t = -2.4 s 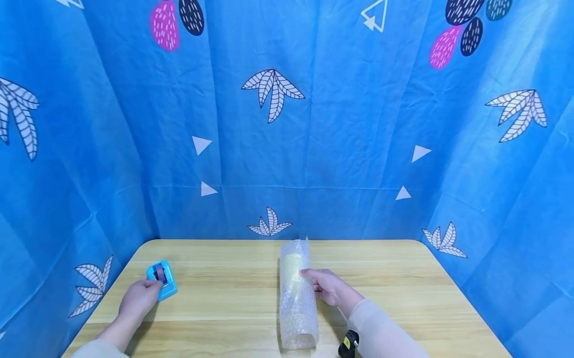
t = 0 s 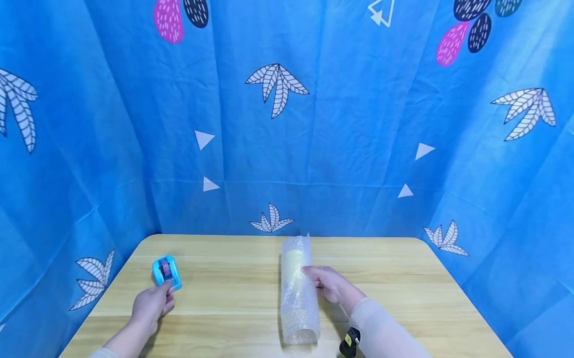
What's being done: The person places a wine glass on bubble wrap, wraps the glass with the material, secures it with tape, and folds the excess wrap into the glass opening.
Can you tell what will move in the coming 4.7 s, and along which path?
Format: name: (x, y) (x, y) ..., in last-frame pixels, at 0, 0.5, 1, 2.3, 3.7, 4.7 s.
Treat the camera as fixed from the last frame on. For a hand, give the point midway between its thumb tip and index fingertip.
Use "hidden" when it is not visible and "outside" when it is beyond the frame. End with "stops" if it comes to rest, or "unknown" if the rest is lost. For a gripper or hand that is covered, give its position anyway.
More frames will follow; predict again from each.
left hand: (165, 287) (167, 291) (171, 292) (223, 283) (292, 259) (292, 262)

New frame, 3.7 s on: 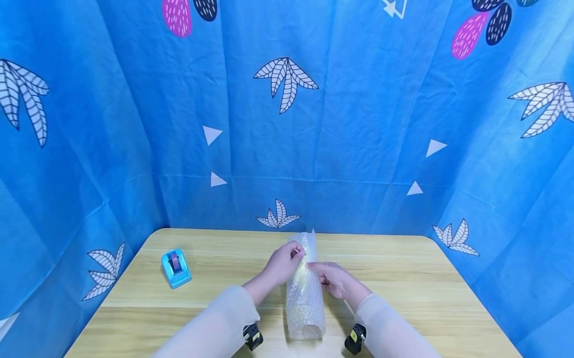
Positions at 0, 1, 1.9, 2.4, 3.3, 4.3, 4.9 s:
left hand: (299, 256) (299, 258) (291, 258) (295, 262) (297, 261) (292, 263) (290, 267)
right hand: (303, 269) (302, 269) (300, 269) (305, 265) (305, 255) stops

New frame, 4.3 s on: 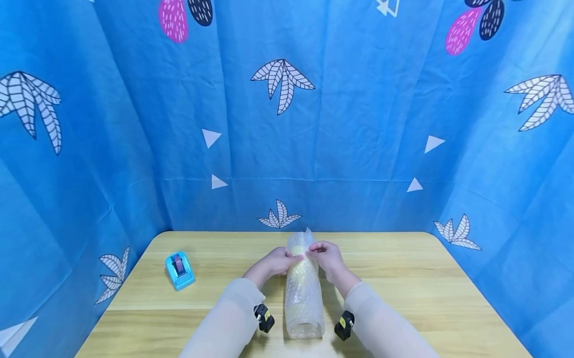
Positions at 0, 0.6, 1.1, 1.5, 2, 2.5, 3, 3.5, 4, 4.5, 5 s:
yellow wine glass wrapped in bubble wrap: (303, 284) (304, 284) (306, 284) (305, 283) (304, 284) (305, 273) (306, 263) (308, 255) stops
left hand: (294, 261) (292, 265) (289, 261) (287, 259) (288, 262) (290, 252) (291, 240) (293, 240) (295, 245) (301, 235) (300, 229)
right hand: (304, 253) (306, 252) (316, 253) (313, 257) (307, 261) (312, 250) (314, 236) (318, 239) (320, 244) (321, 243) (320, 225)

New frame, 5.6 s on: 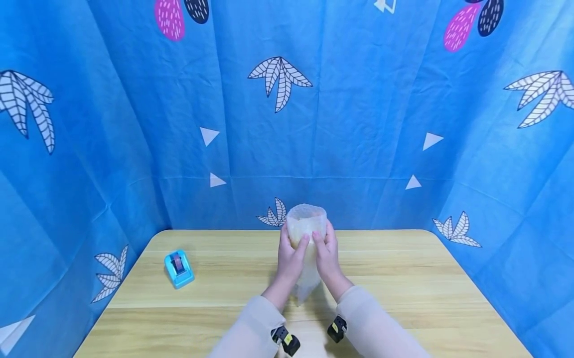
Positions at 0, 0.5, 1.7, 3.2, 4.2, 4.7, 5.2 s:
left hand: (296, 226) (292, 229) (295, 228) (308, 244) (304, 249) stops
right hand: (313, 223) (312, 224) (305, 231) (310, 234) (315, 246) (314, 251) (313, 252)

